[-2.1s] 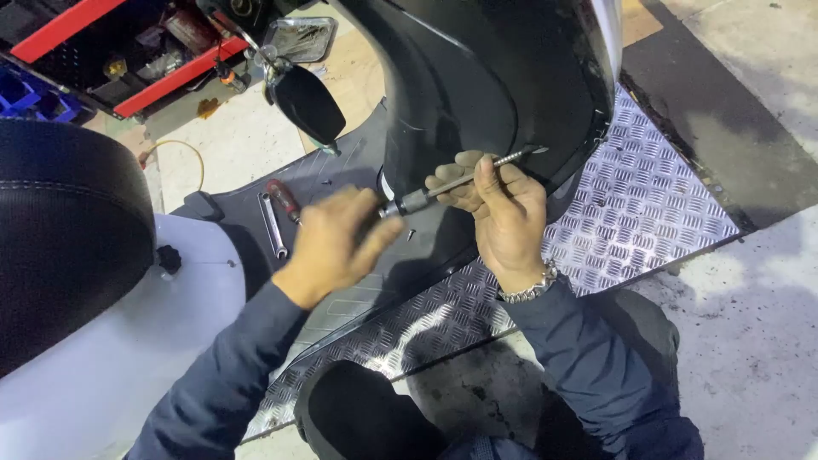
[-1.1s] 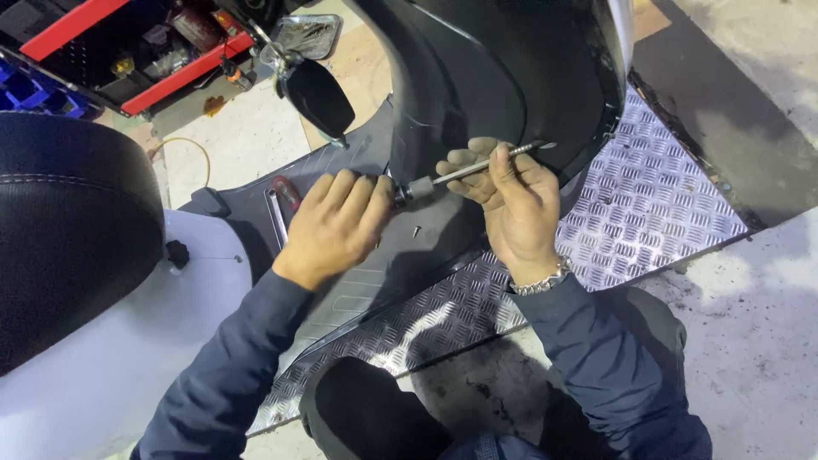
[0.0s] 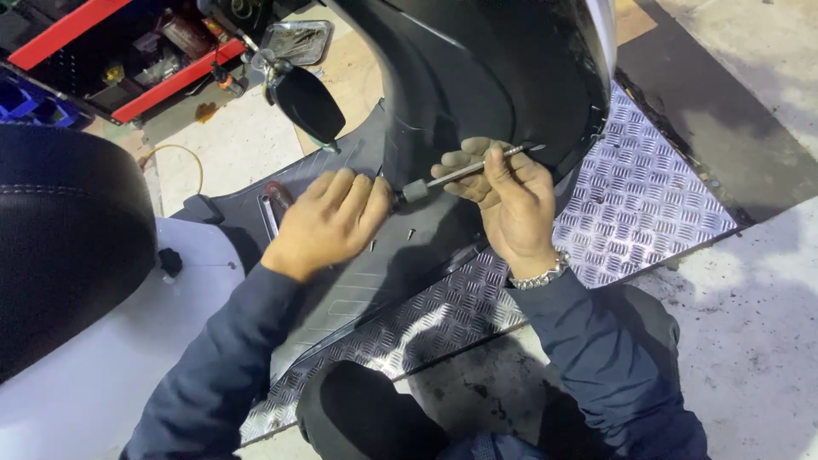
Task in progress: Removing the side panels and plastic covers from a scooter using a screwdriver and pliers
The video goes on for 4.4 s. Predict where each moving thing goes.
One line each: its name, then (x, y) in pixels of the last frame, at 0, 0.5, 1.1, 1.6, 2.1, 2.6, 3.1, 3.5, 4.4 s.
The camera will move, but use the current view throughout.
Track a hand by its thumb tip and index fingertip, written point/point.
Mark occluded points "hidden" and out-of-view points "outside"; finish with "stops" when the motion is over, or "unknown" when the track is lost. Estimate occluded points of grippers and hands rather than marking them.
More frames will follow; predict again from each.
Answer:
long screwdriver bit with black socket adapter: (452, 176) (449, 179) (453, 170) (460, 163) (461, 167) (459, 172) (457, 176) (457, 172) (295, 260)
left hand: (380, 199)/(380, 186) (398, 210)/(398, 228) (432, 176)/(415, 214) (442, 183)/(441, 182) (420, 198)/(418, 170) (427, 194)/(439, 170) (454, 178)/(448, 209) (426, 194)/(435, 167) (297, 275)/(302, 272)
right hand: (499, 148)/(469, 145) (495, 146)/(465, 144) (495, 141)/(465, 137) (472, 155)/(457, 156) (454, 177)/(454, 199) (453, 184)/(448, 196) (455, 186)/(458, 202) (440, 197)/(438, 197) (390, 226)/(391, 218)

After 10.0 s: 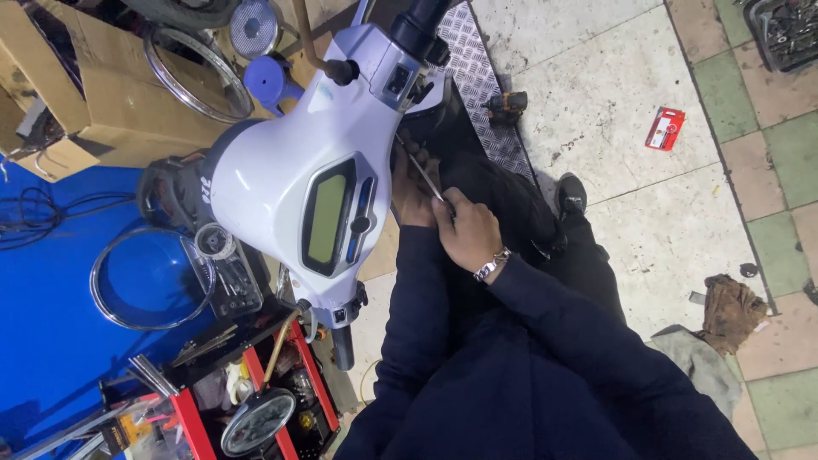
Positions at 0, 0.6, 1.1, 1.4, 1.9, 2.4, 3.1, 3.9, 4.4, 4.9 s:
long screwdriver bit with black socket adapter: (432, 187) (431, 188) (428, 197) (431, 195) (426, 190) (429, 189) (425, 176) stops
left hand: (398, 142)/(408, 137) (405, 151)/(416, 149) (417, 161)/(425, 177) (413, 161)/(431, 168) (415, 164)/(424, 175) (417, 169)/(423, 181) (420, 159)/(424, 169) (415, 163)/(426, 162) (413, 155)/(423, 169) (416, 159)/(423, 171)
right hand: (437, 202)/(443, 205) (432, 202)/(438, 201) (424, 228)/(449, 201) (452, 207)/(434, 225) (436, 195)/(434, 204) (436, 187)/(437, 209) (426, 189)/(430, 193) (424, 192)/(430, 190) stops

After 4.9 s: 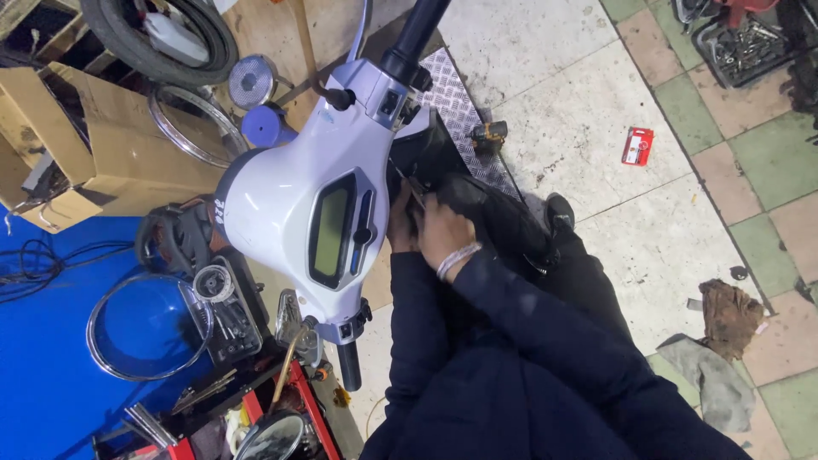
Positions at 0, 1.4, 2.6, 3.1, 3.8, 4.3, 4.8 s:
long screwdriver bit with black socket adapter: (417, 194) (415, 209) (412, 203) (412, 204) (419, 208) (422, 207) (468, 212)
left hand: (406, 178)/(413, 188) (417, 217)/(430, 221) (429, 216)/(417, 222) (418, 213)/(418, 219) (444, 222)/(423, 220) (430, 213)/(422, 213) (496, 218)/(489, 225)
right hand: (412, 211)/(424, 203) (440, 227)/(445, 245) (489, 219)/(497, 226) (499, 218)/(506, 221) (451, 203)/(462, 209) (467, 186)/(485, 189) (459, 229)/(475, 219)

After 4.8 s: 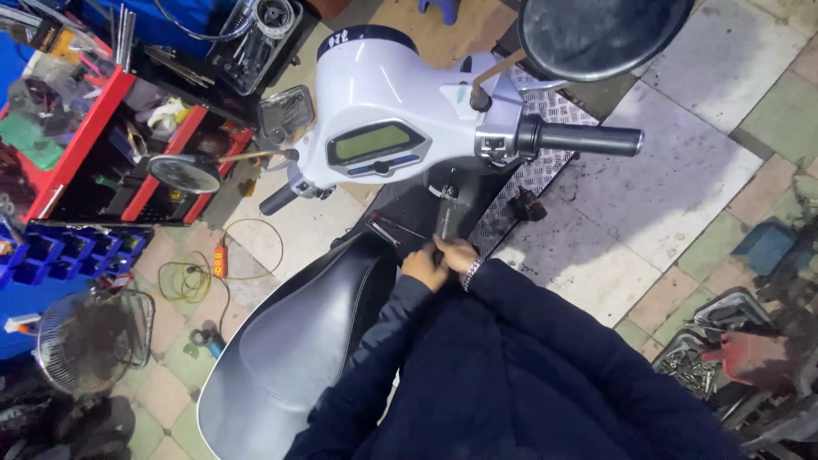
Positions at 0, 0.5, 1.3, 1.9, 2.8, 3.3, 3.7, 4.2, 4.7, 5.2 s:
long screwdriver bit with black socket adapter: (442, 233) (512, 274) (517, 307) (461, 287) (480, 279) (477, 222) (471, 213) (483, 205) (464, 210) (462, 208)
small silver screw: hidden (489, 236) (489, 267) (435, 253) (478, 241) (490, 184) (486, 178) (491, 179) hidden hidden
left hand: (446, 257)/(439, 253) (461, 257)/(460, 249) (491, 254)/(491, 250) (429, 240)/(440, 236) (477, 224)/(481, 228) (488, 181)/(492, 179) (482, 184)/(489, 177) (473, 191)/(487, 183) (446, 228)/(445, 230) (452, 231)/(454, 221)
right hand: (424, 234)/(440, 239) (511, 277)/(506, 293) (525, 315)/(524, 341) (471, 296)/(470, 318) (482, 283)/(469, 296) (475, 216)/(473, 213) (469, 213)/(469, 211) (483, 205)/(481, 201) (471, 200)/(469, 203) (470, 192)/(461, 186)

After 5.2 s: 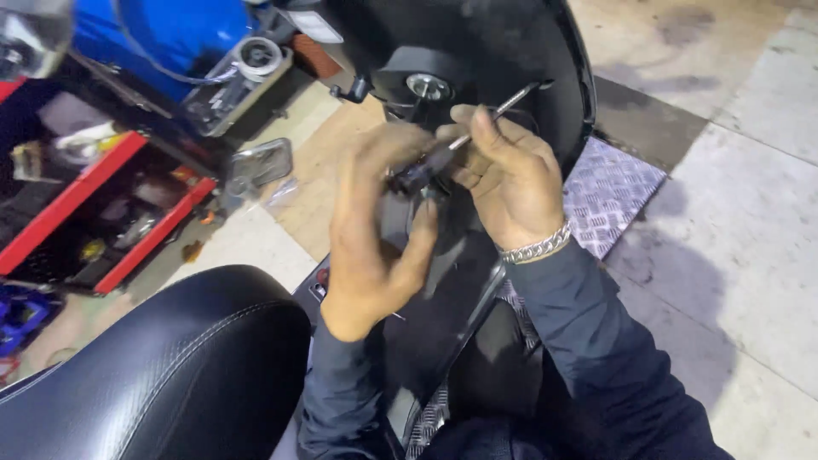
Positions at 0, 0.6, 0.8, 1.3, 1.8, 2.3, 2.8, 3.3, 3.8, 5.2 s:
long screwdriver bit with black socket adapter: (458, 142) (450, 132) (454, 135) (460, 120) (472, 137) (468, 135) (477, 131) (470, 127) (475, 144) (489, 112)
left hand: (420, 191)/(427, 159) (428, 173)/(386, 143) (405, 152)/(409, 197) (399, 125)/(415, 193) (442, 168)/(404, 205) (412, 158)/(413, 176) (441, 174)/(420, 166) (422, 159)/(414, 167) (413, 165)/(412, 163) (456, 134)/(418, 189)
right hand: (480, 113)/(456, 113) (467, 106)/(451, 111) (471, 111)/(449, 100) (473, 102)/(451, 102) (509, 97)/(485, 104) (490, 106)/(467, 119) (497, 100)/(473, 105) (505, 95)/(476, 102) (505, 101)/(480, 103) (531, 74)/(514, 62)

